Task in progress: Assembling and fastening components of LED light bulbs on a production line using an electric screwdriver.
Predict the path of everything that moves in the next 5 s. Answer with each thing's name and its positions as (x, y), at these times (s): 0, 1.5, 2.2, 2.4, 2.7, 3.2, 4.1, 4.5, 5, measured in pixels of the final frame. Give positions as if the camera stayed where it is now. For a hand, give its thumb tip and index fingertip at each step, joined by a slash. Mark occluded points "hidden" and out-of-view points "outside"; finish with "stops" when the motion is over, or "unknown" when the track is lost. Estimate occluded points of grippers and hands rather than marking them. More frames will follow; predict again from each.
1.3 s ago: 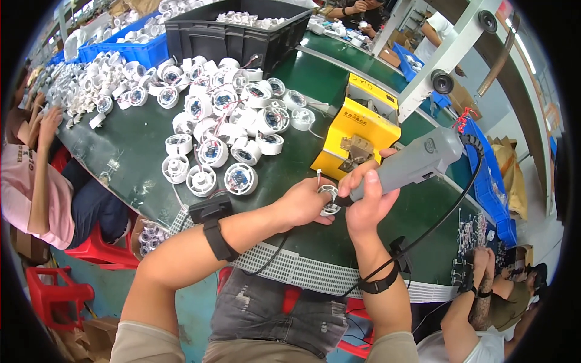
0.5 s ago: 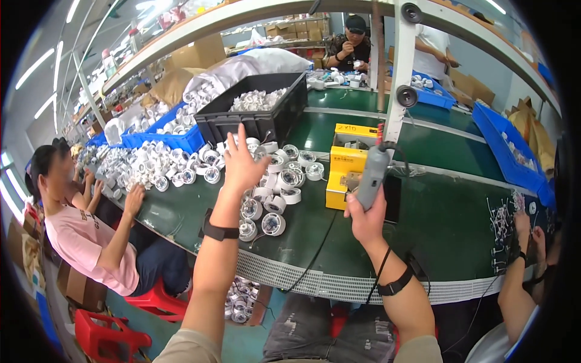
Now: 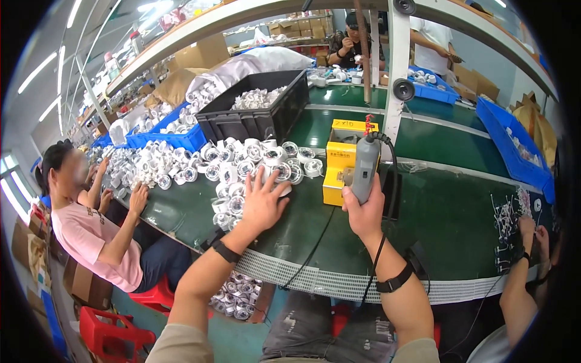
grey electric screwdriver: (364, 169) (369, 169) (364, 170) (336, 171) (344, 172) (342, 172) (330, 171) stops
pile of white bulb housings: (254, 177) (233, 177) (234, 182) stops
left hand: (287, 200)/(288, 182) (316, 167)/(307, 164) (316, 177)/(314, 174) (309, 189)/(310, 183) (322, 198)/(325, 191) (323, 210)/(327, 203) (320, 211)/(319, 209) (323, 212)/(324, 209) (324, 220)/(329, 209)
right hand: (348, 188)/(356, 176) (355, 187)/(364, 171) (349, 189)/(360, 174) (322, 193)/(336, 173) (326, 191)/(344, 172) (325, 191)/(344, 177) (318, 194)/(338, 171) (318, 195)/(335, 173) (318, 196)/(340, 168)

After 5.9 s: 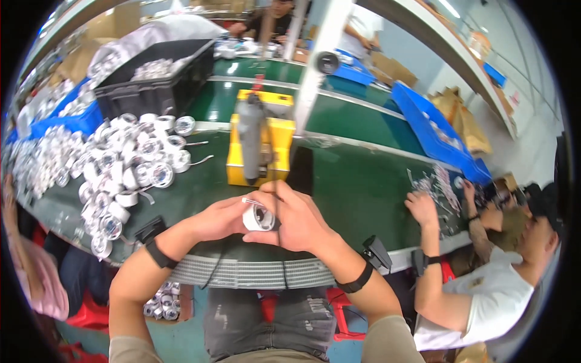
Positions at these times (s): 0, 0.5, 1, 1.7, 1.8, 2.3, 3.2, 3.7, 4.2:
white round LED bulb housing: (259, 217) (249, 210) (248, 205) (254, 202) (254, 201) (253, 197) (263, 202) (265, 205) (258, 217)
left hand: (247, 198)/(271, 201) (247, 187)/(267, 193) (241, 180)/(263, 188) (247, 186)/(265, 181) (246, 185)/(264, 180) (239, 181)/(257, 173) (257, 206)/(269, 177) (254, 202)/(269, 173) (259, 215)/(267, 202)
right hand: (255, 235)/(259, 194) (273, 202)/(271, 199) (270, 203)/(274, 209) (268, 208)/(276, 194) (274, 209)/(282, 195) (276, 205)/(282, 190) (276, 205)/(274, 195) (267, 205)/(275, 192) (262, 190)/(274, 166)

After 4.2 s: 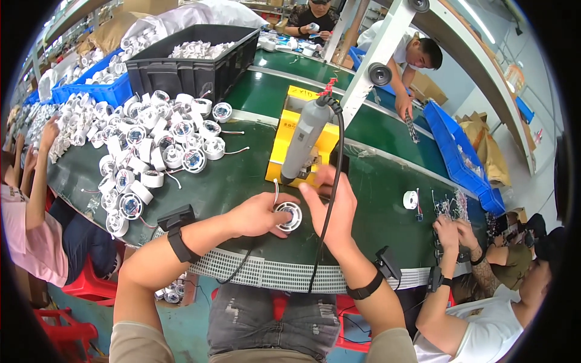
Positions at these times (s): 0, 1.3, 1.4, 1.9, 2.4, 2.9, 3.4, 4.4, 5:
grey electric screwdriver: (304, 139) (353, 116) (354, 116) (340, 150) (335, 155) (361, 153) (372, 145) (359, 114) (355, 145)
white round LED bulb housing: (288, 216) (282, 202) (281, 201) (281, 200) (281, 202) (282, 201) (288, 196) (281, 204) (282, 202)
left hand: (292, 214)/(300, 203) (287, 197)/(294, 196) (287, 197)/(294, 195) (287, 193)/(294, 194) (286, 196)/(293, 196) (286, 200)/(293, 192) (281, 214)/(297, 210) (286, 201)/(292, 196) (286, 197)/(293, 194)
right hand: (300, 191)/(315, 168) (325, 125)/(348, 108) (325, 126)/(347, 108) (306, 161)/(331, 136) (299, 169)/(321, 142) (336, 159)/(352, 133) (344, 153)/(357, 131) (332, 117)/(344, 105) (326, 151)/(335, 132)

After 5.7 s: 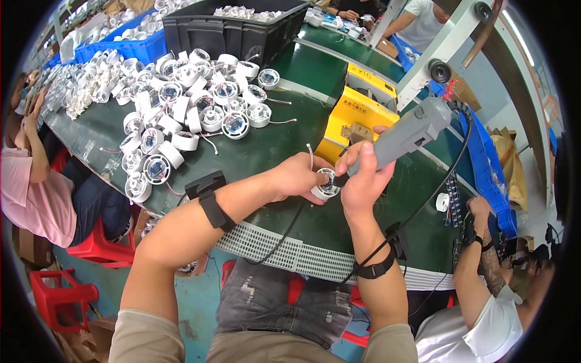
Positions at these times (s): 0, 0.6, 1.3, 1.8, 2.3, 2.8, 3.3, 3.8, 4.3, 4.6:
grey electric screwdriver: (403, 138) (414, 133) (456, 152) (449, 148) (456, 149) (382, 121) (397, 125) stops
white round LED bulb housing: (326, 183) (261, 116) (259, 128) stops
white round LED bulb housing: (443, 201) (443, 201) (443, 201) (443, 201) (443, 201) (442, 198) (414, 173) (399, 173) (352, 200) (351, 203)
left hand: (329, 178)/(334, 176) (273, 131)/(270, 103) (298, 198)/(305, 194) (298, 202)/(304, 199) (331, 85)/(331, 82) (318, 78)/(311, 72) (312, 209)/(308, 207) (347, 204)/(348, 205) (351, 193)/(361, 183) (346, 200)/(361, 185)
right hand: (368, 143)/(376, 127) (363, 137)/(377, 126) (342, 131)/(368, 118) (344, 133)/(366, 118) (348, 138)/(371, 121) (438, 192)/(455, 192) (414, 188)/(436, 179) (391, 181)/(397, 163) (365, 209)/(371, 172) (371, 208)/(368, 195)

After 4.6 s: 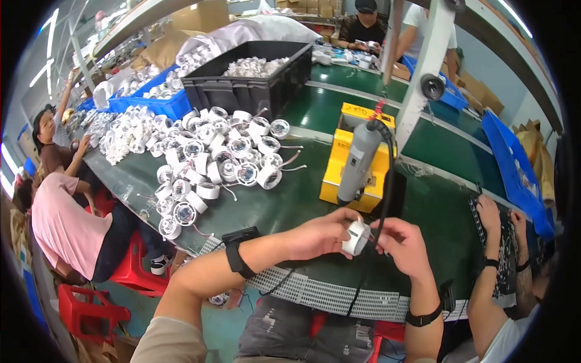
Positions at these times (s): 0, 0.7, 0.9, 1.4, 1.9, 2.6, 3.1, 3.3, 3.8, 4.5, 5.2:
grey electric screwdriver: (359, 162) (359, 162) (359, 162) (359, 162) (359, 162) (359, 162) (353, 157) (406, 142) (402, 130) (398, 174) (389, 181)
white round LED bulb housing: (356, 238) (343, 233) (342, 233) (345, 228) (351, 230) (355, 235) (346, 231) (347, 229) (350, 231) (346, 224) (346, 226)
left hand: (346, 236)/(363, 220) (341, 206)/(358, 222) (342, 204)/(358, 224) (341, 207)/(356, 209) (347, 217)/(364, 207) (359, 235)/(367, 210) (349, 226)/(358, 218) (349, 226)/(358, 219) (349, 225)/(355, 217) (346, 219)/(353, 217) (346, 219)/(354, 217)
right hand: (376, 240)/(373, 228) (357, 248)/(362, 247) (353, 247)/(357, 245) (361, 240)/(365, 224) (362, 236)/(362, 228) (359, 239)/(363, 224) (333, 185)/(354, 154) (381, 150)/(396, 124) (385, 135)/(395, 119) (383, 179)/(391, 156) (374, 187)/(381, 166)

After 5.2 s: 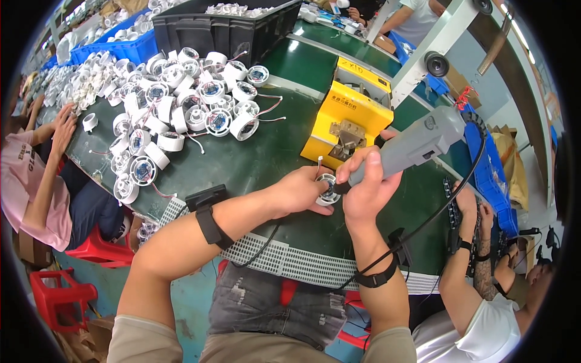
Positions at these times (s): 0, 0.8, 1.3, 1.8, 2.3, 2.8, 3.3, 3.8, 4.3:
grey electric screwdriver: (409, 148) (399, 137) (368, 128) (366, 124) (353, 123) (355, 115) stops
white round LED bulb housing: (327, 190) (267, 134) (257, 133) (247, 133) (237, 132) stops
blue circuit board strips: hidden (450, 203) (450, 203) (450, 203) (450, 203) (450, 203) (440, 185) (407, 206) (344, 206)
left hand: (329, 182)/(335, 181) (276, 141)/(274, 123) (281, 135)/(280, 105) (303, 152)/(306, 131) (314, 160)/(314, 153) (308, 157)/(311, 142) (308, 154)/(310, 145) (330, 187)/(340, 175) (343, 190)/(352, 175)
right hand: (375, 151)/(381, 131) (348, 149)/(365, 130) (325, 148)/(347, 124) (324, 152)/(342, 133) (324, 149)/(333, 129) (341, 144)/(359, 122) (435, 187)/(448, 193) (399, 192)/(401, 192) (345, 192)/(326, 187)

